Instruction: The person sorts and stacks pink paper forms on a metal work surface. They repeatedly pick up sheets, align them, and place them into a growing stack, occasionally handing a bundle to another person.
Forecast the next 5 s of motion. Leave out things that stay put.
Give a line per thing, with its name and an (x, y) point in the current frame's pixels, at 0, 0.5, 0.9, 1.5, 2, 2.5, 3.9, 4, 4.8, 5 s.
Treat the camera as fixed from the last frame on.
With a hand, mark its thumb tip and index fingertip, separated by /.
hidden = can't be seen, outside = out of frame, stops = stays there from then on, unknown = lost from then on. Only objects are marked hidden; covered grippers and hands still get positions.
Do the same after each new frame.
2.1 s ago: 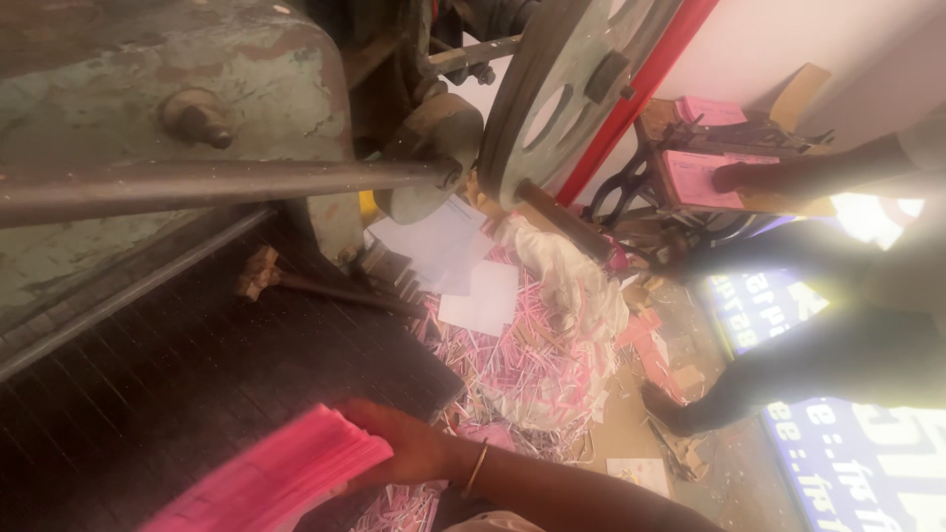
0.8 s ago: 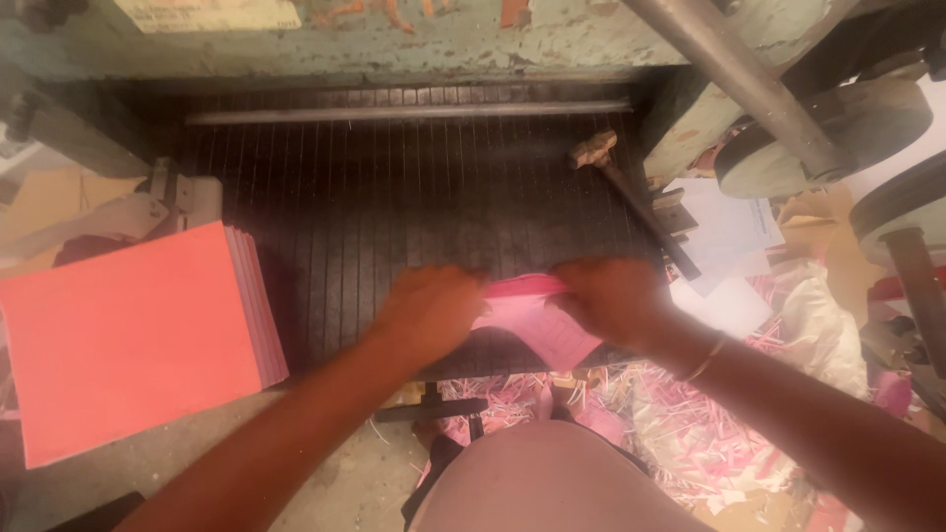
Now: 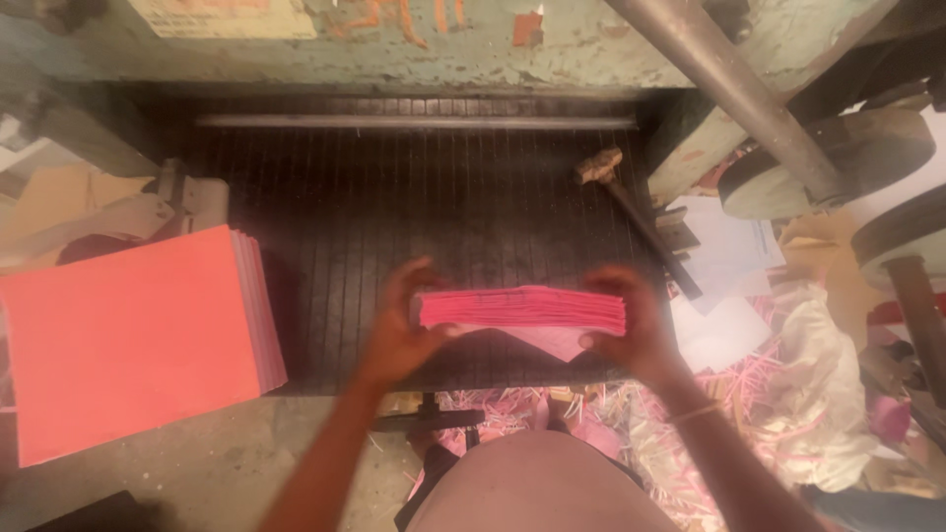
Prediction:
thick stack of pink forms: (522, 313) (510, 287) (520, 289) (506, 310) (506, 293) (475, 325) (453, 309) (456, 318) (444, 325) (447, 330)
left hand: (467, 320)/(444, 273) (459, 309)/(446, 281) (451, 323)/(444, 304) (510, 382)/(517, 322) (475, 312)/(472, 302) (455, 331)/(452, 324) (435, 329)/(430, 319) (434, 329)/(428, 315) (398, 337)/(424, 329) (420, 350)/(420, 350)
right hand: (576, 327)/(591, 281) (552, 321)/(561, 297) (557, 331)/(552, 314) (560, 341)/(559, 329) (646, 245)/(668, 225) (481, 250)/(489, 192) (440, 232)/(441, 178) (432, 234)/(429, 185) (482, 293)/(470, 286) (475, 315)/(471, 282)

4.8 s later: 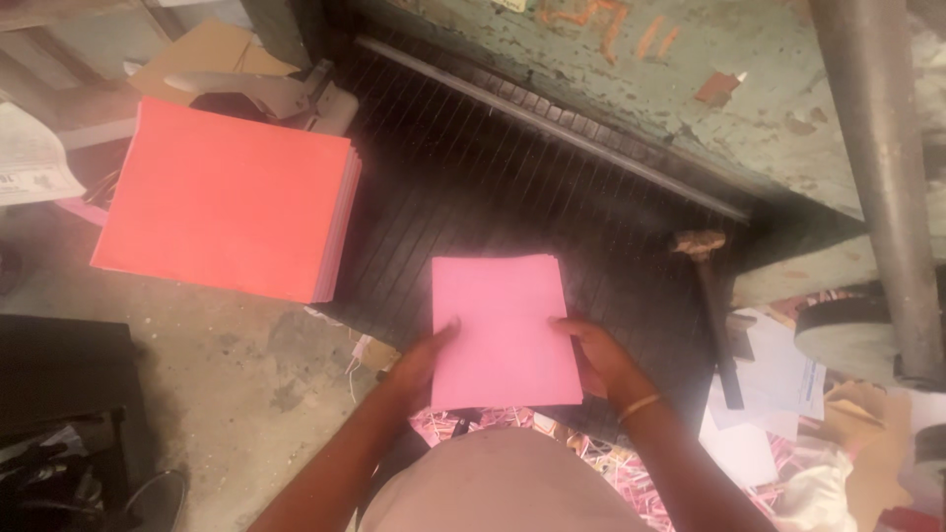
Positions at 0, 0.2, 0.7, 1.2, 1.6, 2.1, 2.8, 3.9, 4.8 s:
thick stack of pink forms: (503, 331) (501, 336) (490, 330) (506, 323) (510, 322) (497, 322) (500, 312) (546, 292) (548, 310)
left hand: (459, 323)/(480, 325) (468, 344)/(464, 343) (464, 346)/(456, 325) (469, 335)/(459, 319) (471, 331)/(457, 316) (469, 330)/(460, 316) (480, 326)/(468, 319) (479, 315)/(477, 306) (510, 297)/(521, 269)
right hand: (554, 319)/(540, 307) (535, 335)/(541, 303) (536, 337)/(550, 313) (501, 251)/(506, 205) (494, 216)/(503, 171) (493, 267)/(498, 221) (511, 326)/(516, 279) (581, 338)/(589, 331) (562, 334)/(580, 309)

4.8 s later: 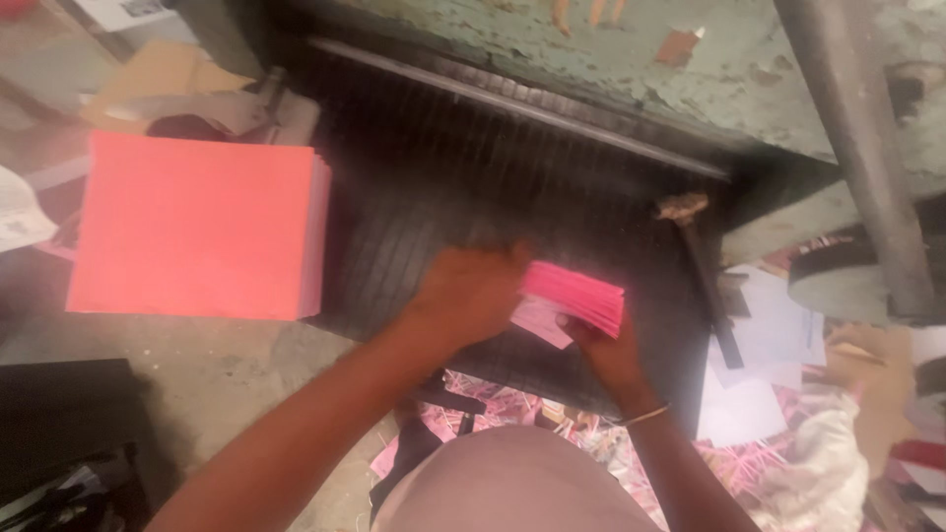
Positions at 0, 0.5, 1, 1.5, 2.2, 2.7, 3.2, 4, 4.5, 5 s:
thick stack of pink forms: (544, 296) (564, 257) (559, 293) (543, 293) (550, 290) (548, 289) (545, 281) (562, 291) stops
bundle of pink printed forms: hidden hidden hidden hidden hidden hidden hidden (457, 275) (447, 170) (495, 282)
single pink sheet: hidden hidden hidden hidden hidden hidden hidden (473, 358) (512, 387) (512, 387)
left hand: (503, 289)/(510, 259) (497, 298)/(481, 264) (497, 313)/(493, 276) (495, 342)/(476, 309) (573, 362)/(569, 320) (557, 343)/(557, 302) (545, 337)/(552, 318) (444, 308)/(424, 302) (494, 276)/(482, 284) (519, 364)/(519, 361)
right hand: (562, 317)/(577, 289) (591, 294)/(586, 278) (568, 330)/(572, 325) (576, 351)/(595, 342) (576, 330)/(585, 346) (568, 318)/(579, 334) (538, 332)/(544, 329) (514, 356)/(514, 339) (509, 330)/(506, 292) (594, 340)/(593, 330)

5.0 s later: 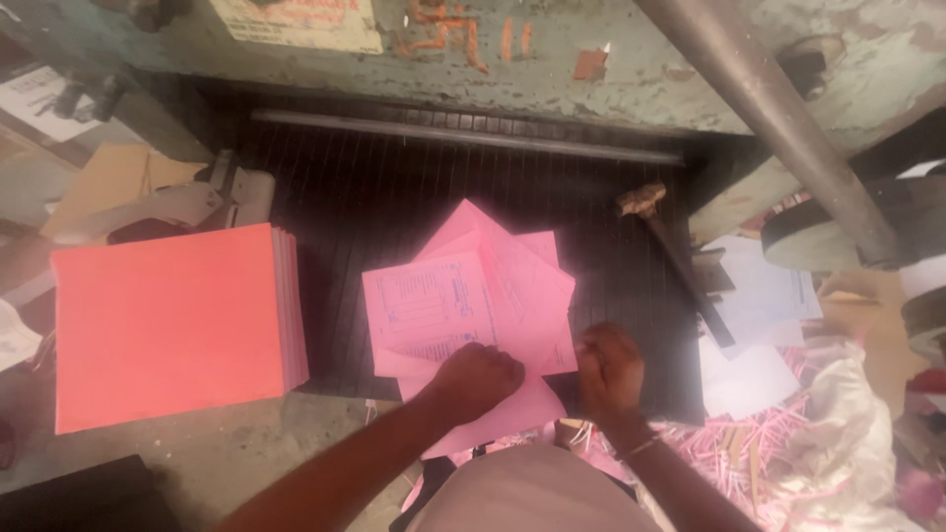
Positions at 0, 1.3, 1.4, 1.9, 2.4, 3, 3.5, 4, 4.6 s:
bundle of pink printed forms: (466, 303) (476, 289) (484, 292) (519, 208) (519, 272) (471, 291) (505, 267) (485, 260) (184, 304)
single pink sheet: (488, 417) (488, 417) (488, 417) (488, 417) (488, 417) (488, 417) (488, 417) (488, 417) (437, 387)
left hand: (503, 379)/(503, 376) (458, 304)/(435, 282) (424, 294)/(382, 277) (461, 283)/(431, 250) (457, 298)/(446, 270) (432, 283)/(431, 244) (451, 296)/(434, 266) (421, 295)/(417, 281) (114, 339)/(43, 316)
right hand: (568, 343)/(564, 334) (540, 299)/(536, 284) (548, 296)/(544, 287) (584, 275)/(585, 241) (560, 302)/(568, 271) (552, 299)/(560, 273) (553, 296)/(566, 261) (527, 313)/(556, 290) (488, 368)/(483, 367)

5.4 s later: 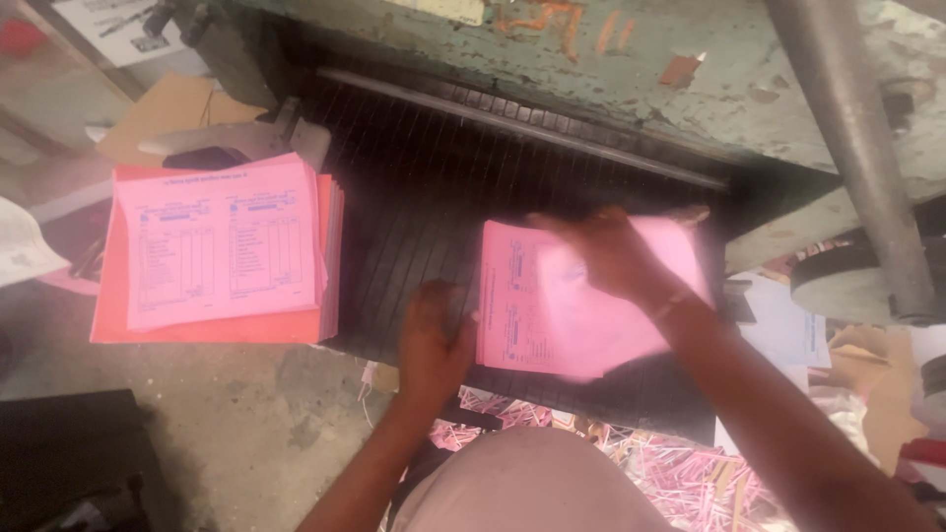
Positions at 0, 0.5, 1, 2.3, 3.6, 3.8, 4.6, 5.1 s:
thick stack of pink forms: (529, 299) (531, 291) (553, 291) (569, 291) stops
single pink sheet: (613, 303) (542, 291) (539, 288) hidden hidden hidden hidden hidden
bundle of pink printed forms: hidden hidden hidden (567, 284) (530, 287) (533, 287) (526, 283) (469, 300)
left hand: (465, 319)/(451, 289) (486, 318)/(466, 291) (507, 323)/(477, 283) (518, 287)/(504, 255) (571, 374)/(566, 331) (564, 342)/(557, 306) (546, 350)/(548, 307) (463, 273)/(439, 261)
right hand: (579, 265)/(543, 230) (566, 300)/(582, 269) (570, 305)/(581, 292) (607, 299)/(600, 281) (577, 340)/(592, 350) (566, 318)/(565, 338) (542, 323)/(544, 326) (525, 379)/(536, 381)

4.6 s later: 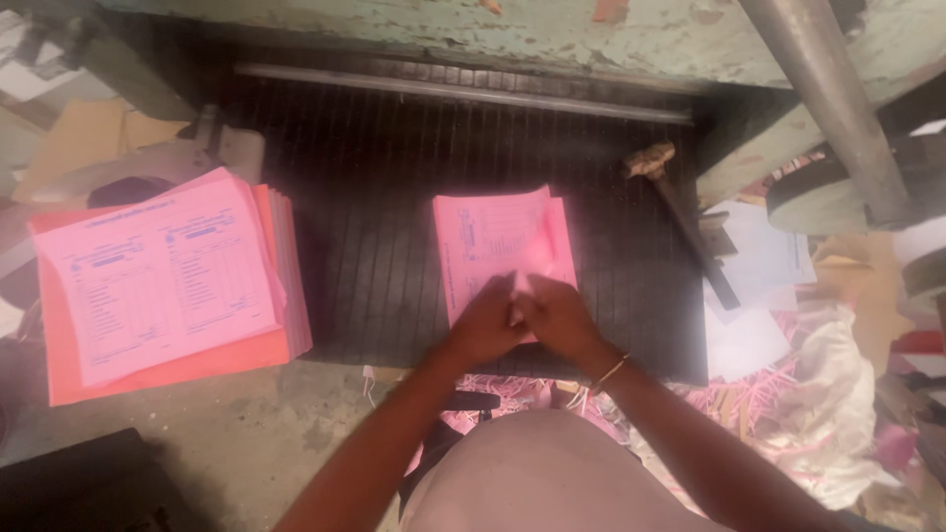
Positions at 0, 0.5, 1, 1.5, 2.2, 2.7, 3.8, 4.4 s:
bundle of pink printed forms: (500, 263) (444, 290) (452, 308) (424, 237) (458, 287) (484, 276) (521, 283) (533, 254)
left hand: (529, 327)/(525, 283) (432, 264)/(409, 254) (420, 302)/(401, 308) (485, 317)/(481, 319) (511, 365)/(518, 353) (535, 307)/(529, 292) (452, 324)/(417, 277) (460, 278)/(442, 245)
right hand: (521, 301)/(525, 303) (512, 360)/(524, 360) (519, 339)/(520, 334) (543, 283)/(536, 279) (454, 200)/(452, 195) (541, 280)/(536, 267) (571, 303)/(588, 249) (574, 274)/(590, 248)

